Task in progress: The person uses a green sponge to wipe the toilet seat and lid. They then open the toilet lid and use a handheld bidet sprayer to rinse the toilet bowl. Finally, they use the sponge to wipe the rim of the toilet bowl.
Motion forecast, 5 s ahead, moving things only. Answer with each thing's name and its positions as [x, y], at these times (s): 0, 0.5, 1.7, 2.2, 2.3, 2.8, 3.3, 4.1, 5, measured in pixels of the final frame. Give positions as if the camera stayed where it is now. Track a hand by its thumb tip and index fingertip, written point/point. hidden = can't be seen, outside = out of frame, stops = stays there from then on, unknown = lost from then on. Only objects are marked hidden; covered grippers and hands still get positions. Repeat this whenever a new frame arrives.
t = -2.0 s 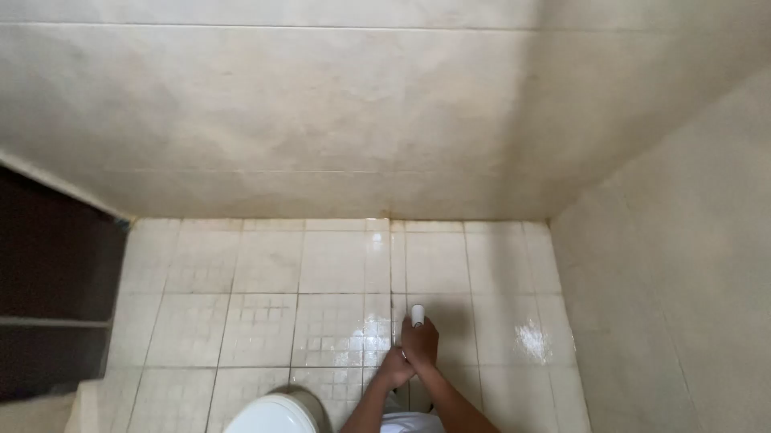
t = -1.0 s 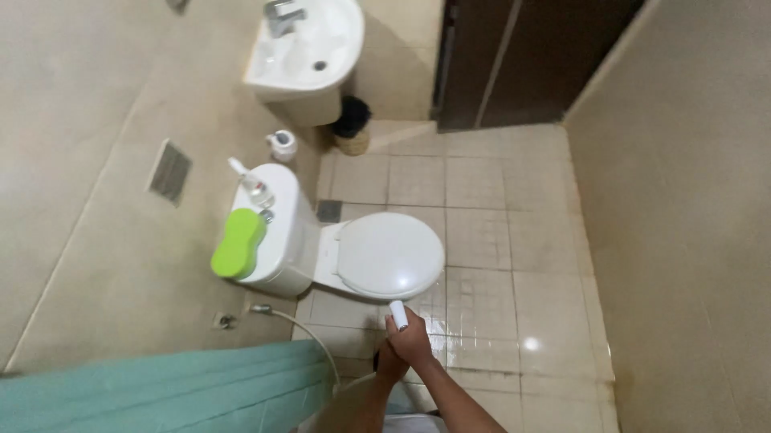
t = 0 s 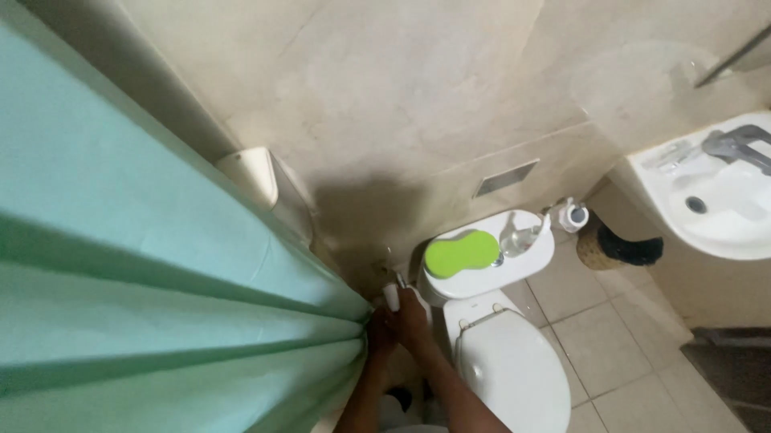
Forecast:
white handheld bidet sprayer: [392, 298] [386, 248] [380, 235] [380, 245] [380, 246] [387, 233] stops
green sponge: [461, 254] [461, 254] [461, 254] [461, 254] [461, 254] [461, 254] [461, 254] [461, 254] [464, 224]
left hand: [405, 307]/[396, 299] [390, 259]/[382, 252] [373, 265]/[367, 260] unknown
right hand: [381, 308]/[397, 288] [386, 248]/[389, 232] [383, 243]/[382, 227] [381, 251]/[386, 237] [381, 252]/[388, 235] [402, 261]/[404, 251] [427, 277]/[436, 257] [474, 248]/[481, 227] [478, 227]/[464, 198]

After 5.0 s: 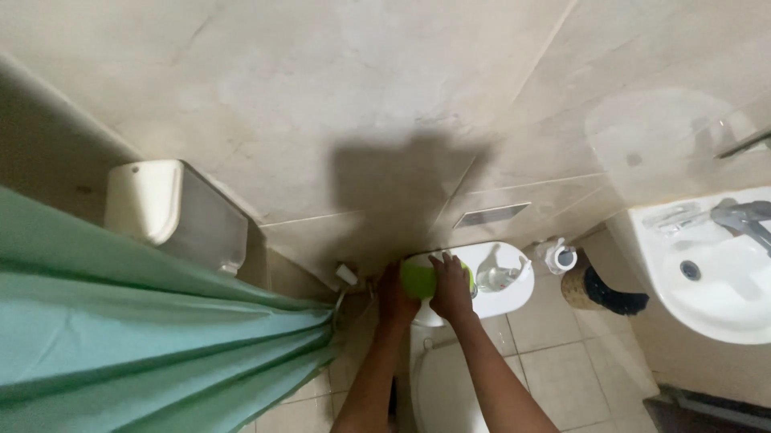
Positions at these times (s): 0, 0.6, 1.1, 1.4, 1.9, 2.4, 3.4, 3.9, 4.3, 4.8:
green sponge: [431, 279] [426, 300] [428, 376] outside outside outside outside [446, 423] [428, 409] [449, 431]
left hand: [418, 304]/[402, 265] [412, 312]/[401, 276] [420, 400]/[403, 360] outside/[420, 420] outside outside outside outside/[430, 427] [434, 428]/[412, 410] outside
right hand: [439, 296]/[433, 260] [429, 316]/[424, 281] [430, 394]/[427, 365] outside/[441, 418] outside outside outside [456, 420]/[440, 410] [440, 405]/[423, 397] [460, 431]/[443, 419]

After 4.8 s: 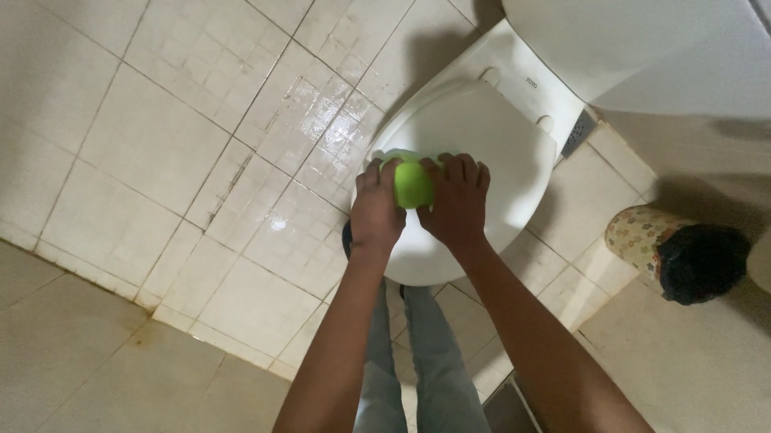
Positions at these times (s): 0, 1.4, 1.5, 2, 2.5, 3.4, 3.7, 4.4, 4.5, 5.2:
green sponge: [414, 184] [435, 169] [435, 166] [456, 136] [455, 178] [465, 171] [469, 181] [484, 166] [485, 171] [520, 151]
left hand: [397, 210]/[397, 160] [419, 188]/[409, 137] [417, 184]/[409, 134] [435, 165]/[434, 102] [438, 202]/[430, 145] [439, 189]/[446, 135] [443, 197]/[450, 145] [452, 193]/[475, 131] [456, 199]/[478, 138] [492, 176]/[517, 117]
right hand: [426, 200]/[428, 160] [438, 183]/[451, 146] [437, 180]/[452, 145] [455, 162]/[473, 118] [455, 195]/[471, 161] [459, 185]/[485, 154] [460, 196]/[487, 165] [483, 191]/[495, 143] [484, 194]/[494, 148] [511, 172]/[539, 139]

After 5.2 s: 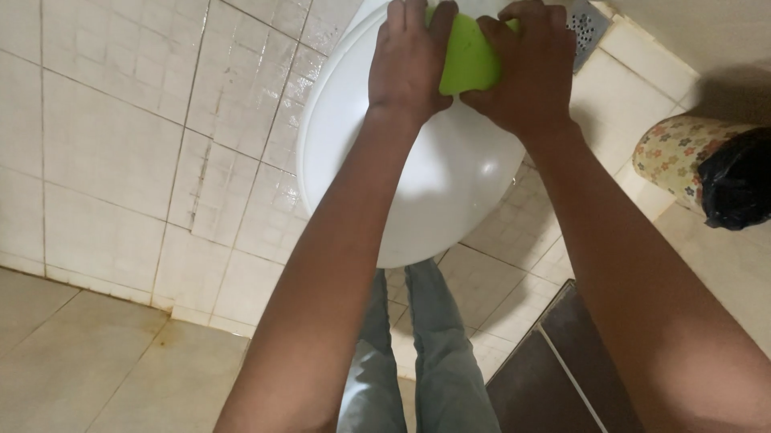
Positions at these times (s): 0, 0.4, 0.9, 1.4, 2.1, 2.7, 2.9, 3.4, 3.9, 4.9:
green sponge: [470, 54] [478, 91] [482, 84] [499, 94] [523, 74] [518, 83] [519, 91] [530, 89] [549, 121] [557, 132]
left hand: [444, 100]/[447, 6] [452, 126]/[452, 44] [456, 115]/[461, 35] [476, 129]/[479, 41] [518, 52]/[503, 24] [516, 54]/[502, 39] [516, 66]/[504, 50] [532, 58]/[519, 42] [552, 98]/[536, 86] [561, 111]/[546, 100]
right hand: [471, 89]/[491, 29] [473, 116]/[493, 65] [477, 109]/[502, 57] [489, 119]/[513, 66] [546, 60]/[551, 41] [546, 59]/[547, 63] [547, 70]/[549, 74] [562, 65]/[562, 70] [580, 99]/[578, 104] [586, 107]/[583, 116]

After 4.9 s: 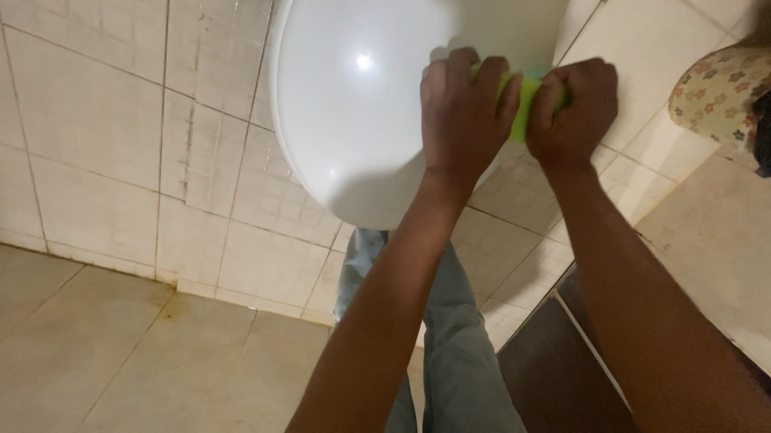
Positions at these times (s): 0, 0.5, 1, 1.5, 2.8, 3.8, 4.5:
green sponge: [522, 103] [533, 100] [524, 139] [516, 146] [492, 127] [398, 246] [362, 250]
left hand: [518, 76]/[500, 64] [529, 67]/[509, 58] [515, 117]/[498, 108] [506, 122]/[485, 113] [468, 107]/[442, 102] [375, 235]/[361, 226] [340, 240]/[327, 230]
right hand: [554, 75]/[554, 87] [567, 67]/[563, 81] [552, 109]/[554, 118] [549, 117]/[548, 127] [537, 91]/[534, 103] [413, 209]/[424, 208] [372, 218]/[386, 215]

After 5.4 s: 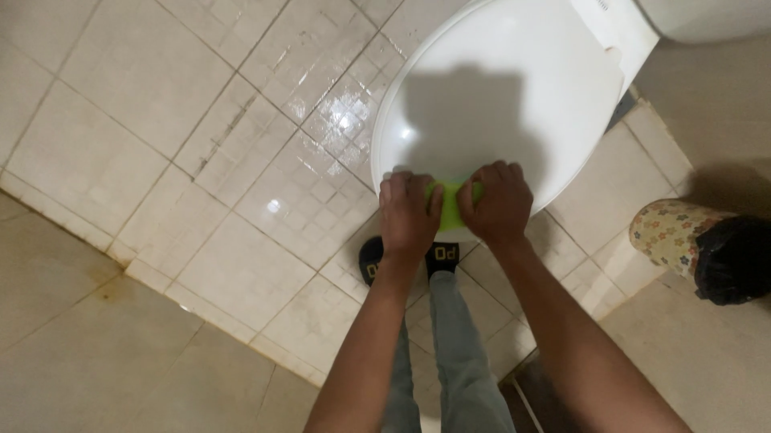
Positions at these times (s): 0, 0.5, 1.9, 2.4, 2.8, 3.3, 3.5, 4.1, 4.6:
green sponge: [449, 204] [427, 154] [408, 177] [407, 209] [415, 232] [431, 250] [434, 253] [443, 258] [472, 256]
left hand: [440, 188]/[429, 178] [412, 137]/[401, 128] [391, 166]/[380, 158] [392, 199]/[381, 191] [402, 223]/[392, 214] [416, 238]/[406, 230] [420, 241]/[411, 234] [429, 245]/[419, 237] [459, 238]/[445, 228]
right hand: [468, 180]/[477, 181] [445, 125]/[456, 124] [425, 149]/[437, 150] [421, 185]/[431, 183] [429, 210]/[439, 208] [444, 228]/[454, 226] [447, 231]/[458, 230] [454, 237]/[465, 234] [488, 232]/[498, 232]

